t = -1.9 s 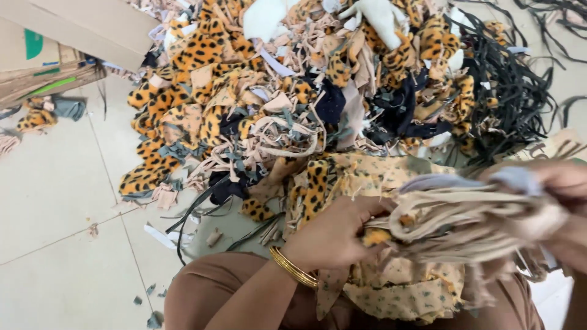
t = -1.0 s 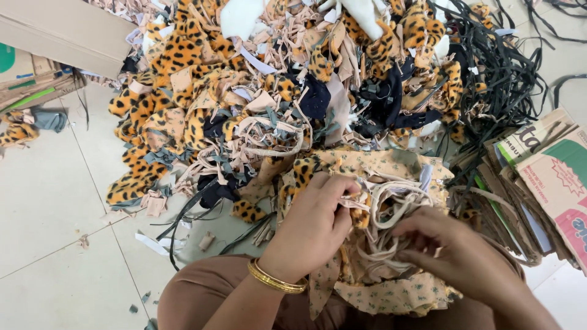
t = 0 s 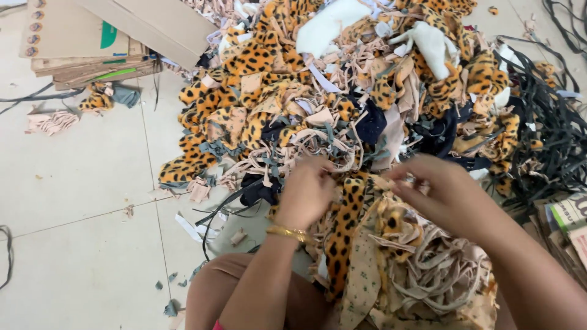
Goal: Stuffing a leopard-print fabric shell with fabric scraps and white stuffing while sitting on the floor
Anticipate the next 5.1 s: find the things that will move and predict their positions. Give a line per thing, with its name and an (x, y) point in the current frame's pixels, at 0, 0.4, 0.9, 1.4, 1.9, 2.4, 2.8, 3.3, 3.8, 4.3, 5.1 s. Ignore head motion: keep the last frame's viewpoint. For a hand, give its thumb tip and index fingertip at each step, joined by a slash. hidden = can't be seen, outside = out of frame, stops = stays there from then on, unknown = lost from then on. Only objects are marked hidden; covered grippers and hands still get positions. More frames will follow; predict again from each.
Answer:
bundle of beige strips with grey-green scraps: (326, 147) (314, 151) (301, 153) (310, 138) (387, 122) (446, 155) (511, 221) (442, 236) (432, 235) stops
left hand: (328, 182)/(338, 172) (299, 170)/(300, 163) (282, 170)/(277, 159) (299, 142)/(303, 135) (337, 174)/(320, 121) (320, 147)/(334, 122) (387, 215)/(418, 182) (394, 212)/(416, 201) (418, 210)/(415, 189) (438, 250)/(440, 221) (446, 248)/(450, 212)
right hand: (395, 189)/(384, 184) (324, 150)/(327, 135) (312, 157)/(307, 144) (298, 164)/(293, 126) (387, 115)/(378, 93) (482, 153)/(485, 135) outside (474, 225)/(464, 199) (483, 223)/(475, 196) (469, 236)/(477, 199) (459, 213)/(457, 197)

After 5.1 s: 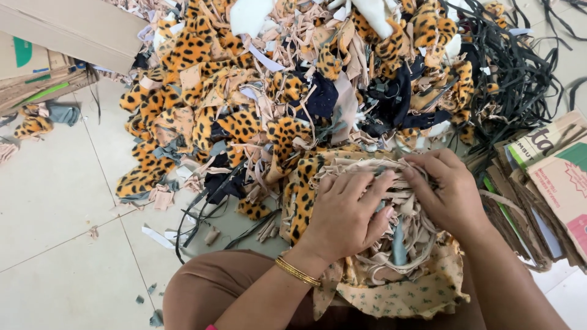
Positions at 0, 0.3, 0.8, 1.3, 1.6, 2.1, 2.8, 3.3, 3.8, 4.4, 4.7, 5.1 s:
bundle of beige strips with grey-green scraps: (399, 200) (390, 200) (384, 194) (378, 185) stops
bunch of mixed lavender, beige and white scraps: (290, 53) (290, 53) (290, 53) (290, 53) (290, 53) (286, 47) (255, 78) (258, 85) (251, 91) (262, 67) (245, 88) (303, 70)
left hand: (390, 207)/(391, 171) (384, 199)/(370, 167) (379, 196)/(365, 162) (374, 196)/(370, 155) (270, 121)/(269, 97) (271, 110)/(263, 96) (251, 112)/(247, 110) (246, 118)/(225, 106) (257, 117)/(263, 112) (250, 110)/(231, 98) (230, 90)/(220, 83) (245, 104)/(244, 95)
right hand: (407, 171)/(406, 155) (401, 176)/(393, 163) (384, 198)/(398, 157) (394, 180)/(397, 143) (306, 93)/(302, 78) (287, 58)/(283, 48) (270, 87)/(266, 80) (277, 73)/(266, 69) (259, 116)/(242, 111) (264, 57)/(253, 44) (263, 98)/(252, 97) (327, 65)/(308, 49)

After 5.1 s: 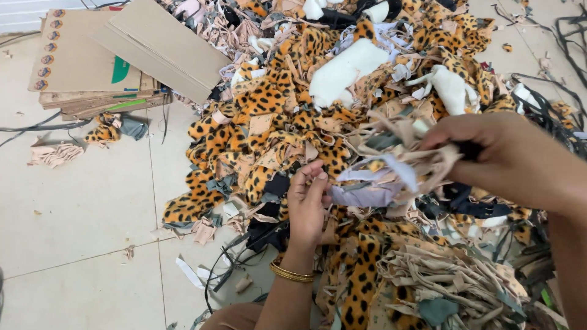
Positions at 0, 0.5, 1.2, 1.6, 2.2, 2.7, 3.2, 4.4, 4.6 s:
bunch of mixed lavender, beige and white scraps: (399, 165) (487, 294) outside outside outside outside outside stops
left hand: (322, 174)/(322, 163) (368, 219)/(386, 183) outside outside outside outside outside outside outside
right hand: (434, 175)/(416, 154) outside/(540, 302) outside outside outside outside outside outside outside

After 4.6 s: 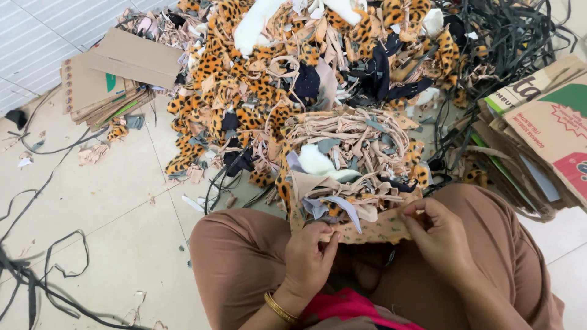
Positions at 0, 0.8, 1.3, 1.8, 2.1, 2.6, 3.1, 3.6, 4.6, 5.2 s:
left hand: (338, 234)/(330, 230) (348, 229)/(349, 235) (341, 233)/(340, 238) (339, 231)/(340, 230) (347, 249)/(344, 227) (390, 270)/(379, 221) (384, 271)/(371, 225) (380, 267)/(366, 237) (325, 208)/(304, 196) (330, 182)/(295, 146)
right hand: (402, 216)/(404, 217) (387, 206)/(402, 201) (391, 201)/(394, 207) (408, 207)/(411, 210) (405, 206)/(405, 196) (391, 203)/(392, 206) (348, 225)/(333, 183) (387, 222)/(377, 211) (359, 221)/(357, 206) (358, 217)/(350, 202)

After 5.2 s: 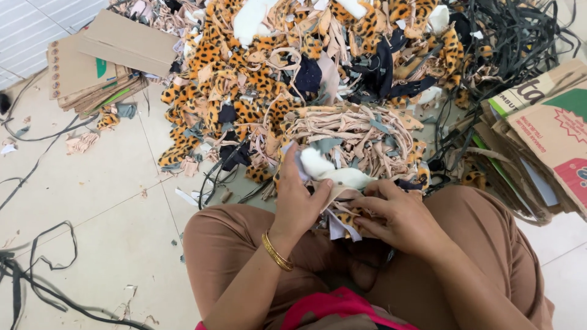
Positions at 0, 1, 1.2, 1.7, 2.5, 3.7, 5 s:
left hand: (331, 182)/(295, 143) (352, 223)/(360, 194) (348, 210)/(363, 193) (355, 220)/(361, 199) (347, 207)/(361, 185) (348, 179)/(344, 145) (357, 186)/(342, 144)
right hand: (358, 218)/(351, 203) (372, 211)/(362, 192) (358, 225)/(360, 189) (368, 209)/(360, 189) (365, 214)/(367, 189) (343, 171)/(359, 140) (345, 141)/(342, 123)

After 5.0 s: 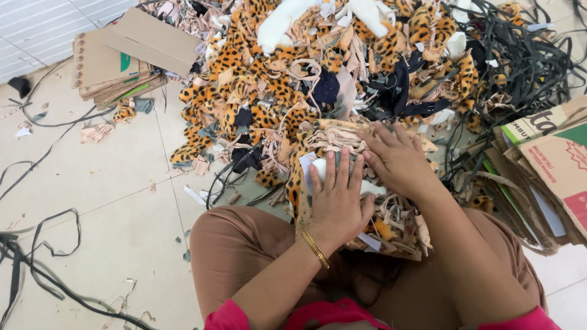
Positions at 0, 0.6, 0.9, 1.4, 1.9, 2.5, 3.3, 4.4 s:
orange leopard-print fabric piece: (297, 121) (297, 121) (297, 121) (297, 121) (294, 123) (337, 157) (378, 151) (362, 138)
left hand: (372, 198)/(360, 156) (351, 163)/(338, 130) (351, 165)/(337, 132) (346, 160)/(337, 133) (291, 138)/(300, 141) (324, 153)/(325, 119) (329, 134)/(343, 130) (365, 160)/(371, 132)
right hand: (363, 153)/(360, 135) (357, 159)/(367, 136) (352, 161)/(364, 135) (354, 162)/(360, 140) (354, 161)/(359, 139) (427, 136)/(382, 118) (423, 145)/(417, 136) (375, 152)/(379, 127)

